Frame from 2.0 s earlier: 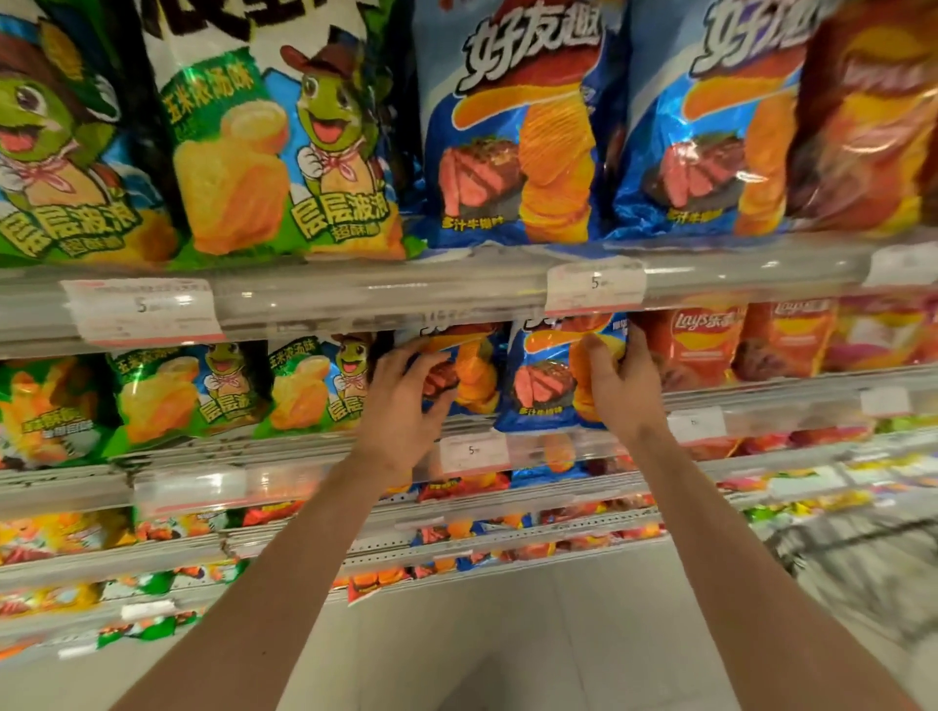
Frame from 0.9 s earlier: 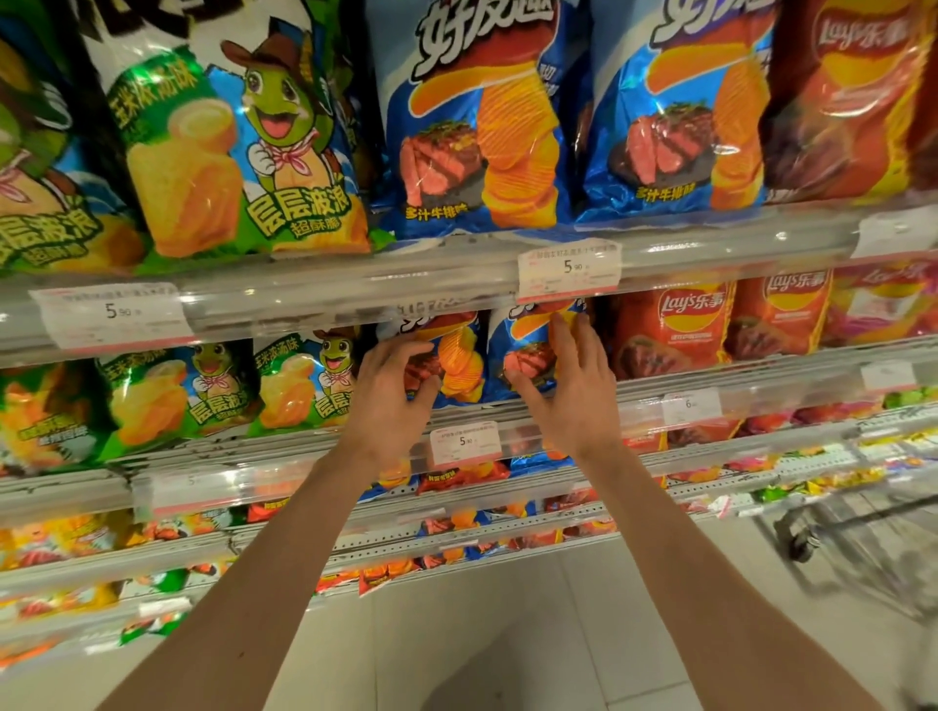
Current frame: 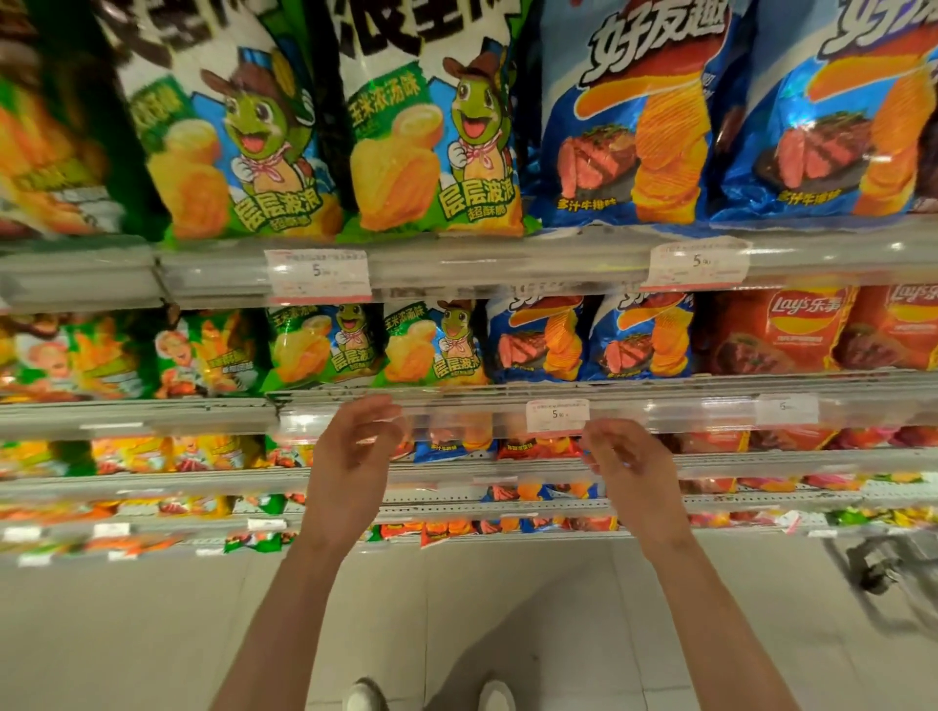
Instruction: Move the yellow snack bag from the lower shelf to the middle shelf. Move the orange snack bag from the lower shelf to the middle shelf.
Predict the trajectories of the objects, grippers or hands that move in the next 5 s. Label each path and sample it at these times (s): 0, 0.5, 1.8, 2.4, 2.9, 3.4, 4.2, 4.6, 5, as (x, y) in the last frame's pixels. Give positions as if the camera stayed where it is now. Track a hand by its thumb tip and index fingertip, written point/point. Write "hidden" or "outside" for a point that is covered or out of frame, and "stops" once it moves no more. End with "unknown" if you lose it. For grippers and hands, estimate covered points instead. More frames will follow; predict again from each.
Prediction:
blue steak-flavor chip bag: (454, 437) (454, 437) (454, 437) (454, 437) (454, 437) (454, 437) (439, 427) (420, 428) (387, 436)
red-orange chip bag: (539, 446) (539, 446) (539, 446) (539, 446) (539, 446) (539, 446) (539, 446) (521, 426) (496, 424)
left hand: (398, 421)/(397, 402) (193, 463)/(191, 447) (392, 483)/(391, 477) (441, 429)/(422, 409) (440, 428)/(419, 402) (428, 425)/(420, 406) (419, 433)/(406, 408) (398, 434)/(383, 410) (363, 437)/(355, 421)
right hand: (588, 437)/(582, 432) (419, 469)/(412, 471) (527, 477)/(515, 475) (510, 422)/(526, 406) (511, 423)/(526, 406) (474, 418)/(488, 413) (496, 428)/(509, 407) (529, 424)/(554, 413) (502, 425)/(533, 403)

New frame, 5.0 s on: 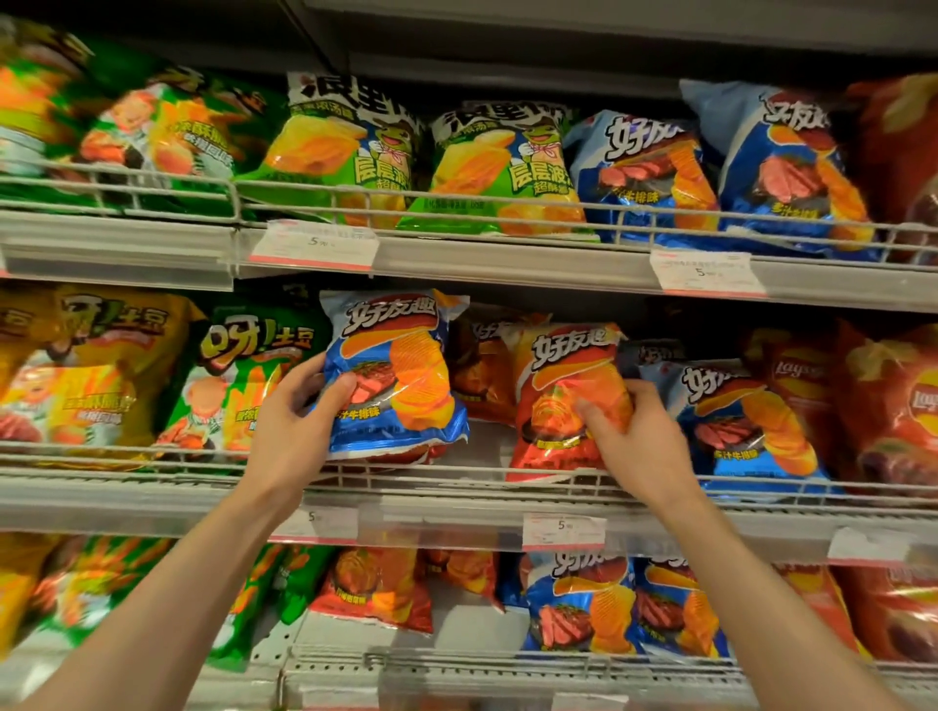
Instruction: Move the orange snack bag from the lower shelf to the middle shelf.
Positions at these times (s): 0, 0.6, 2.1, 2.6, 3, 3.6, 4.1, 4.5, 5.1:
blue steak-flavor chip bag: (393, 374) (390, 374) (606, 408) (611, 410) (613, 414) (614, 428) stops
red-orange chip bag: (569, 399) (504, 404) (497, 419) stops
left hand: (352, 372)/(344, 348) (348, 377)/(341, 354) (481, 429)/(459, 396) (473, 423)/(447, 388) (476, 422)/(451, 388) (450, 413)/(447, 393) (440, 414)/(431, 410) (323, 294)/(316, 308) outside
right hand: (579, 399)/(620, 384) (558, 374)/(557, 378) (589, 427)/(614, 380) (560, 427)/(587, 373) (555, 434)/(581, 383) (587, 419)/(592, 423) (591, 450)/(587, 446) (614, 374)/(606, 367) (200, 223)/(173, 211)

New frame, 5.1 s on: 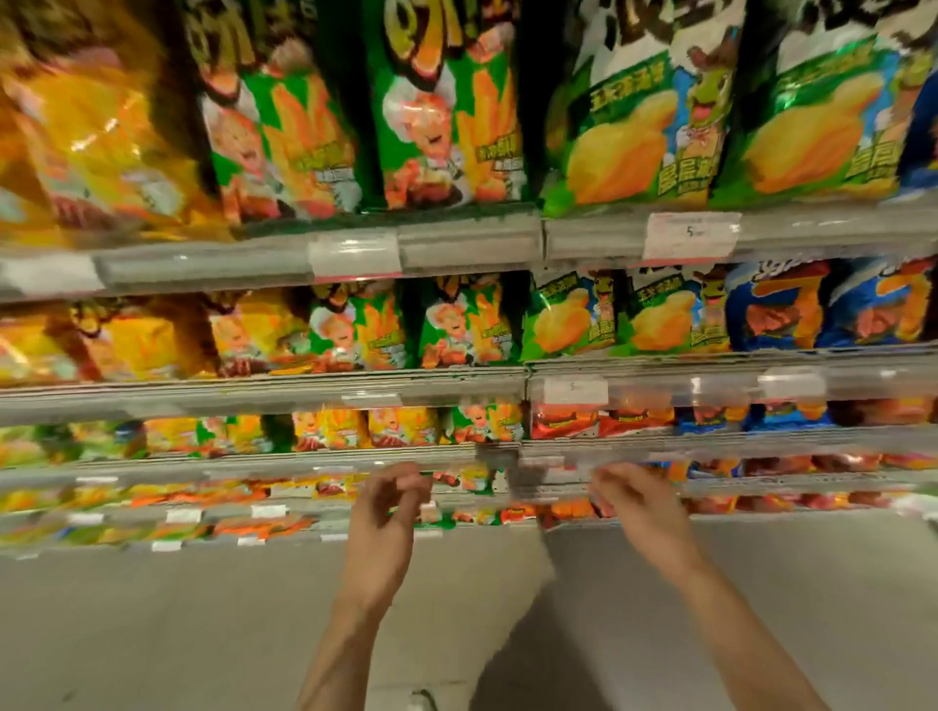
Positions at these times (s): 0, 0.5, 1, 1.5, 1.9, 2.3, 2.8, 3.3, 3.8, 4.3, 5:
green potato-stick bag with chef: (234, 435) (234, 435) (234, 435) (234, 435) (234, 435) (234, 435) (234, 435) (234, 435) (235, 425) (248, 454) (321, 440)
left hand: (417, 480)/(422, 477) (289, 460)/(293, 452) (271, 465)/(273, 458) (273, 448)/(274, 438) (316, 426)/(309, 400) (325, 425)/(309, 395) (323, 428)/(308, 395) (231, 437)/(212, 421) (228, 430)/(190, 406) (234, 460)/(220, 431) (295, 448)/(290, 411)
right hand: (597, 484)/(593, 487) (457, 457)/(448, 453) (412, 463)/(401, 457) (373, 446)/(371, 446) (394, 408)/(423, 402) (394, 413)/(423, 401) (394, 413)/(425, 399) (395, 414)/(425, 404) (325, 428)/(336, 404) (326, 422)/(328, 405) (373, 426)/(394, 405)

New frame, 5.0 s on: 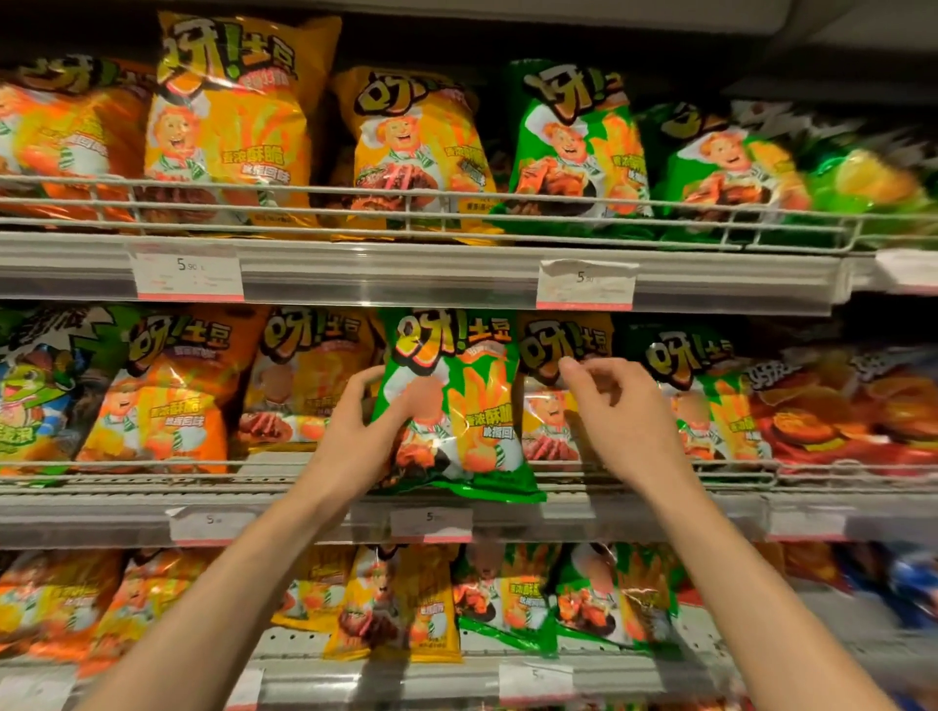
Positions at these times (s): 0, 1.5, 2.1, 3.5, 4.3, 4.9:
green potato-stick bag with chef: (454, 403) (536, 380) (569, 389) (567, 406) stops
yellow potato-stick bag with chef: (564, 388) (703, 399) (701, 400) (290, 384) (324, 386) (301, 409)
left hand: (425, 383)/(396, 364) (521, 363)/(472, 347) (563, 387)/(516, 352) (253, 376)/(214, 342) (338, 394)/(303, 341) (359, 400)/(333, 355)
right hand: (564, 361)/(576, 362) (744, 383)/(721, 402) (755, 389)/(737, 394) (427, 421)/(458, 382) (515, 406)/(536, 377) (535, 425)/(557, 412)

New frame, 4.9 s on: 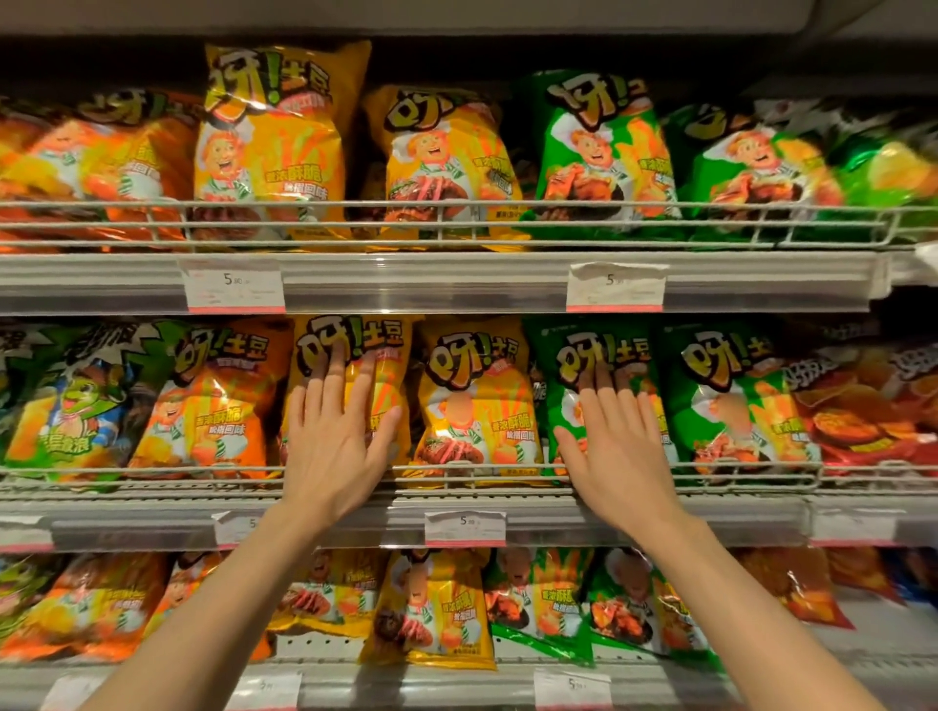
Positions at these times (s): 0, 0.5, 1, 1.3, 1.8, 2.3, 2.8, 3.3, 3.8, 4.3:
left hand: (392, 406)/(366, 363) (384, 404)/(370, 384) (399, 437)/(396, 427) (338, 349)/(340, 346) outside outside outside outside outside outside
right hand: (566, 428)/(587, 415) (573, 429)/(579, 399) (578, 459)/(578, 459) (564, 444)/(559, 434) (341, 153)/(342, 166) outside outside outside (64, 394)/(145, 399) (51, 393)/(115, 349)

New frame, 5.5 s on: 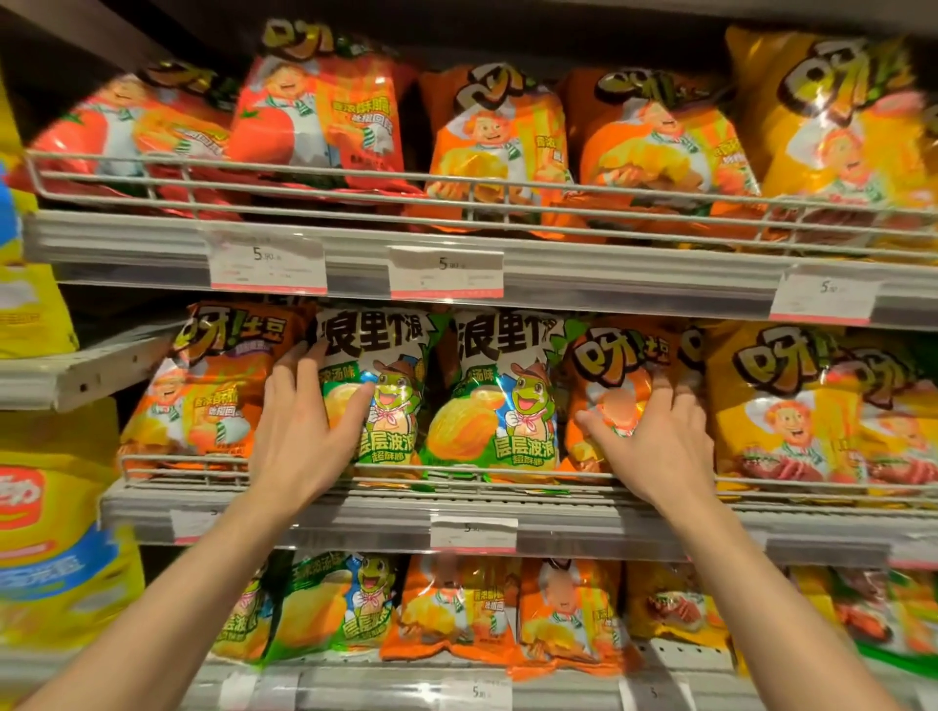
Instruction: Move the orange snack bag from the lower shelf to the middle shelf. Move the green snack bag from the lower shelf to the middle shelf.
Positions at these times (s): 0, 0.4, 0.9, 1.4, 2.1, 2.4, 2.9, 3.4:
orange potato-stick bag with chef: (627, 399) (624, 398) (635, 394) (641, 390) (584, 390) (560, 398) (492, 398) (331, 403)
left hand: (368, 384)/(322, 376) (544, 406)/(518, 349) (530, 387)/(491, 363) (522, 385)/(482, 365) (494, 353)/(508, 365) (546, 378)/(518, 349) (473, 367)/(466, 368) (308, 376)/(296, 358)
right hand: (584, 407)/(663, 389) (586, 405)/(661, 386) (610, 391)/(671, 364) (634, 383)/(689, 361) (588, 363)/(620, 337) (592, 361)/(599, 343) (521, 370)/(543, 356) (457, 406)/(449, 405)

